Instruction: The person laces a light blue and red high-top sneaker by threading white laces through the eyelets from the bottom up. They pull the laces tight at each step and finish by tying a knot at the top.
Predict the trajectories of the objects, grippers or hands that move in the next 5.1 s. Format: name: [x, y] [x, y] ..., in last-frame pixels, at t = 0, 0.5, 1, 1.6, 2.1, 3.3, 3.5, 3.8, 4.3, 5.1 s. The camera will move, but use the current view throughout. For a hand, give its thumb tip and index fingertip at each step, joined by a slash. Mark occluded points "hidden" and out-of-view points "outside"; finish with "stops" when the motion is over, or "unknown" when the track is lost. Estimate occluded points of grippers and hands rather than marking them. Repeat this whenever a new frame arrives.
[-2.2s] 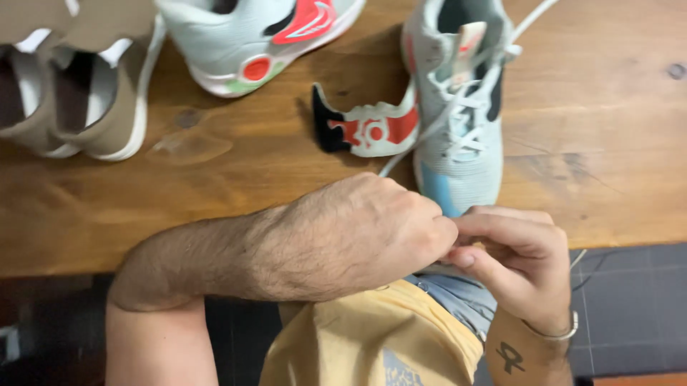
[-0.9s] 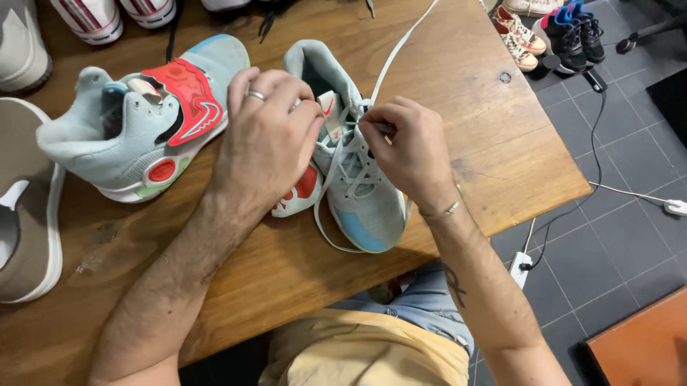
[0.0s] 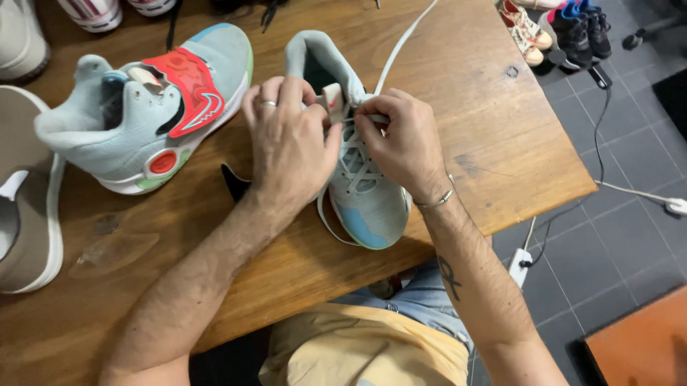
light blue high-top sneaker: [352, 150] [340, 152] [346, 151] [344, 151] [347, 151] [341, 150] [343, 152] [343, 153] [336, 154] [349, 149]
white shoelace: [354, 134] [336, 142] [336, 142] [337, 139] [340, 142] [331, 151] [330, 159] [329, 153] [323, 164] [334, 156]
left hand: [335, 130]/[322, 128] [316, 135]/[307, 137] [319, 133]/[318, 130] [322, 134]/[322, 130] [327, 125]/[321, 123] [281, 109]/[276, 108] [302, 131]/[297, 127] [306, 126]/[294, 113] [290, 118]/[299, 109] [291, 125]/[295, 115]
right hand: [359, 119]/[358, 118] [343, 126]/[341, 123] [340, 127]/[339, 133] [341, 128]/[341, 136] [347, 131]/[342, 131] [365, 206]/[367, 190] [325, 133]/[320, 98] [312, 123]/[315, 112] [311, 117]/[310, 117] [322, 108]/[308, 109]

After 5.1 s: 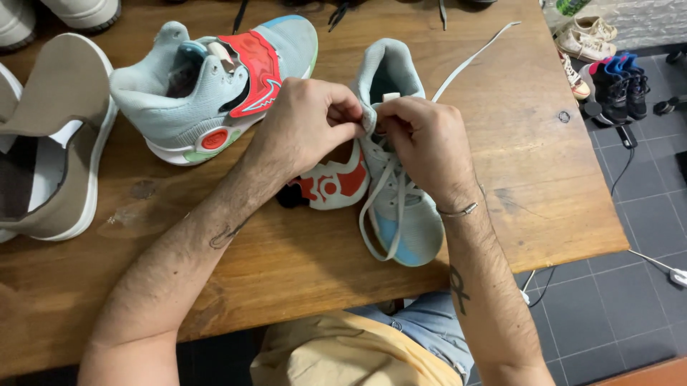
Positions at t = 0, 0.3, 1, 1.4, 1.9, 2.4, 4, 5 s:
light blue high-top sneaker: [394, 161] [400, 159] [404, 155] [400, 156] [408, 153] [404, 155] [416, 163] [406, 146]
white shoelace: [386, 166] [397, 166] [399, 162] [399, 166] [403, 160] [402, 161] hidden [358, 125]
left hand: [353, 127]/[360, 118] [362, 127]/[373, 112] [355, 126]/[362, 130] [353, 125]/[360, 127] [370, 128]/[378, 112] [363, 136]/[358, 129] unknown
right hand: [386, 117]/[373, 115] [387, 125]/[378, 117] [378, 126]/[373, 118] [381, 121]/[372, 119] [380, 124]/[377, 125] [383, 121]/[379, 125] [424, 104]/[415, 94] [424, 100]/[416, 99]

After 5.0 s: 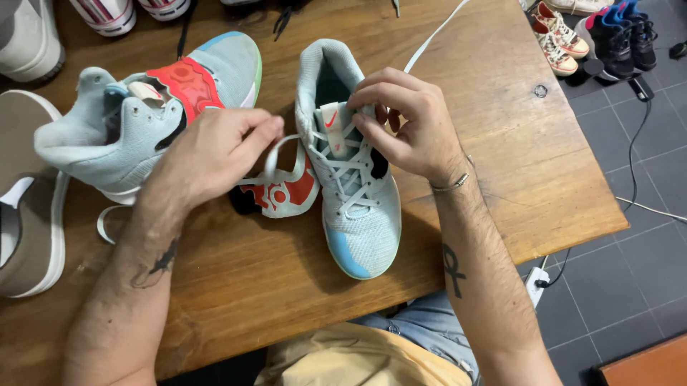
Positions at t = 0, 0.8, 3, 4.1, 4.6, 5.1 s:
white shoelace: [301, 145] [328, 153] hidden hidden hidden [296, 139]
left hand: [277, 121]/[257, 151] [299, 140]/[289, 153] unknown
right hand: [359, 112]/[350, 112] [354, 113]/[348, 102] [362, 79]/[360, 77] [383, 65]/[360, 78] [388, 65]/[364, 79] [345, 110]/[345, 97]

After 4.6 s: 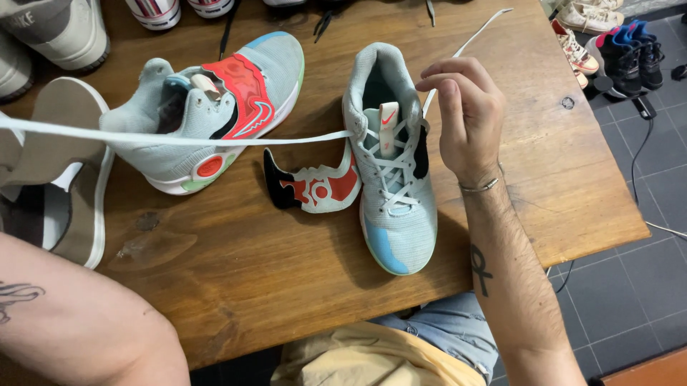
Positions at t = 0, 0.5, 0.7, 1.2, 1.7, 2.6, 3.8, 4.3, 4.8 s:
white shoelace: hidden [342, 142] [341, 141] [360, 145] [370, 145] [382, 162] stops
right hand: [451, 77]/[418, 88] [400, 117]/[399, 105] [393, 128]/[401, 98] [396, 119]/[402, 89] [402, 122]/[416, 81] [406, 126]/[410, 96] [411, 113]/[410, 120] [418, 110]/[411, 113] [408, 122]/[411, 97]

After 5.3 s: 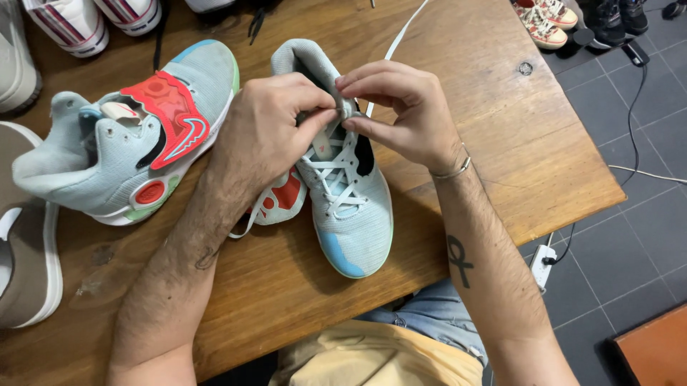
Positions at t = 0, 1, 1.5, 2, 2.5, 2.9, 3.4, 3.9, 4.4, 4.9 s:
white shoelace: [331, 163] [332, 163] [360, 104] [359, 118] [341, 141] [348, 123] [346, 130] [349, 120] [350, 120] [354, 115]
left hand: [332, 112]/[335, 110] [325, 121]/[333, 110] [312, 116]/[328, 106] [302, 136]/[294, 122] [287, 144]/[301, 141] [289, 150]/[291, 137] [289, 154]/[294, 143] [283, 150]/[295, 139] [298, 114]/[309, 107] [308, 119]/[315, 77]
right hand: [343, 125]/[343, 92] [356, 101]/[357, 101] [618, 8]/[604, 20] [554, 19]/[571, 5] [341, 115]/[357, 115] [359, 105]/[369, 103] [348, 109]/[364, 119] [356, 114]/[367, 117] [355, 113]/[365, 119] [363, 106]/[370, 113]

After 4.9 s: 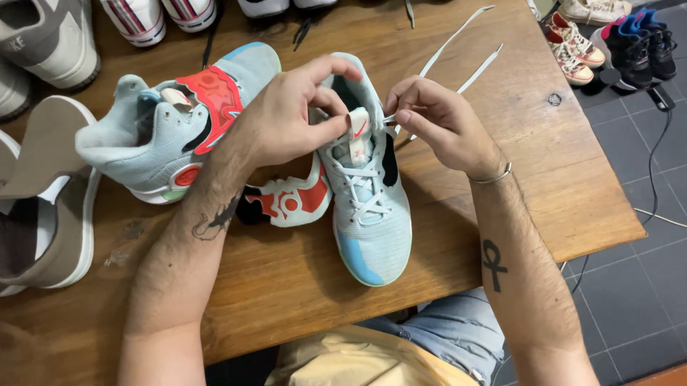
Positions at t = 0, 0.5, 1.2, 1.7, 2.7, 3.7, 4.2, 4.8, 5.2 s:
light blue high-top sneaker: [365, 174] [370, 181] [365, 184] [362, 187] [353, 195] [349, 200] [339, 193] stops
white shoelace: [389, 122] [384, 125] [378, 128] [378, 124] [389, 138] [357, 161] [373, 170] [389, 206] [468, 272]
left hand: [347, 121]/[358, 84] [348, 128]/[364, 106] [347, 143]/[366, 93] [353, 162]/[371, 127] [368, 155]/[370, 143] [361, 94]/[360, 100] [320, 131]/[322, 134] [450, 278]/[448, 269] [413, 230]/[404, 233]
right hand: [398, 115]/[404, 122] [400, 109]/[398, 121] [392, 115]/[393, 125] [415, 82]/[417, 103] [558, 34]/[555, 58] [357, 170]/[371, 171] [432, 205]/[455, 211] [477, 335]/[485, 339] [547, 329]/[542, 336]

